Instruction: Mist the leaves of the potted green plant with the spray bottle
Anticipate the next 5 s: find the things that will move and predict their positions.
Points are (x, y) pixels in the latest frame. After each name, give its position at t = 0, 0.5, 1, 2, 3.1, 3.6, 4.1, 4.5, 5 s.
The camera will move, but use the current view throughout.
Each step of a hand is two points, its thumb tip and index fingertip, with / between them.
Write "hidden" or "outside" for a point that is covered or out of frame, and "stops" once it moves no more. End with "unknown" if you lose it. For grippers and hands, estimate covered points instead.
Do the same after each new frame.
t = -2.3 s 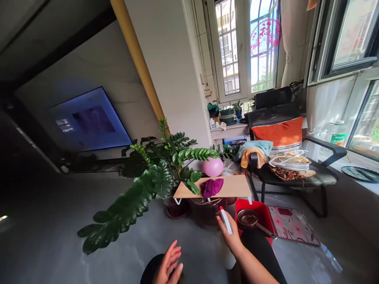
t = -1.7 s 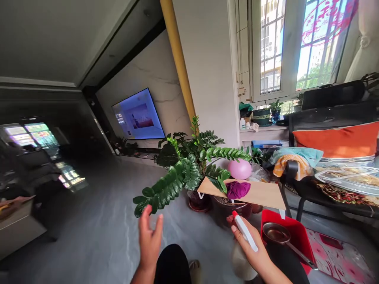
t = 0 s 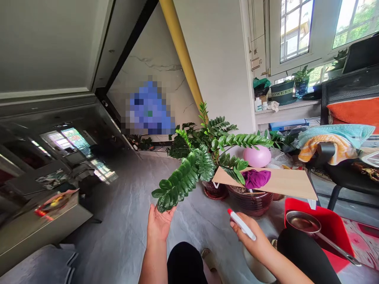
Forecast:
white spray bottle with red nozzle: (252, 249) (250, 253) (237, 265) (242, 260) (248, 245) (250, 242) (252, 242) (253, 240) (254, 239)
left hand: (153, 202)/(162, 194) (153, 204)/(163, 196) (154, 206)/(164, 197) (156, 207)/(164, 197) (166, 207)/(166, 201) (165, 207)/(165, 198) stops
right hand: (229, 224)/(232, 231) (227, 229)/(228, 235) (221, 255)/(219, 259) (222, 240)/(225, 248) (230, 218)/(232, 226) (232, 213)/(233, 219) (235, 211)/(235, 216) (237, 208)/(237, 213) (238, 208)/(237, 212)

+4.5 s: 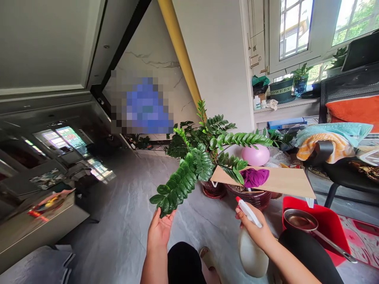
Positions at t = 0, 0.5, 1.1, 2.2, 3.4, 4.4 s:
white spray bottle with red nozzle: (252, 242) (253, 240) (252, 245) (252, 244) (244, 227) hidden
right hand: (236, 209)/(235, 214) (237, 208)/(236, 213) (231, 219)/(232, 222) (233, 211)/(234, 217) (226, 198)/(228, 202) unknown

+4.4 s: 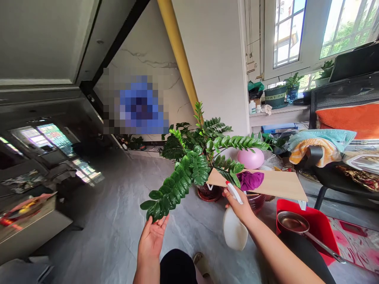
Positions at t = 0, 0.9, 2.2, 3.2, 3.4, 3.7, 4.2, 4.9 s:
white spray bottle with red nozzle: hidden (250, 246) (290, 251) (268, 248) (273, 255) (265, 246) (261, 239) (265, 237)
left hand: (153, 216)/(156, 207) (161, 221)/(163, 217) (210, 167)/(213, 170) (188, 179)/(187, 177) stops

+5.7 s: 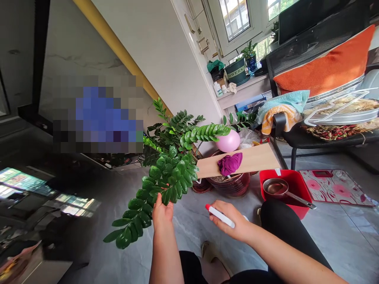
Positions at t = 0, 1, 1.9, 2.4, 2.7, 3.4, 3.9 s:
white spray bottle with red nozzle: (231, 225) (239, 217) (231, 227) (232, 227) (238, 221) (231, 215) (235, 217)
right hand: (211, 217)/(214, 219) (218, 201)/(223, 204) (210, 225)/(215, 227) (213, 225)/(217, 227) (217, 212)/(222, 215) (213, 206)/(216, 208) (216, 207)/(219, 209)

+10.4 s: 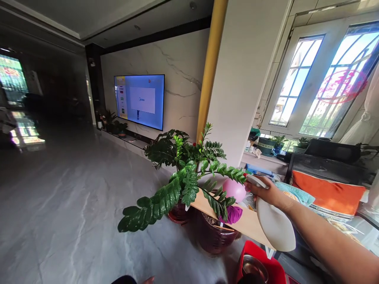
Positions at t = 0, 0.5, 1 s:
white spray bottle with red nozzle: (272, 215) (293, 221) (315, 229)

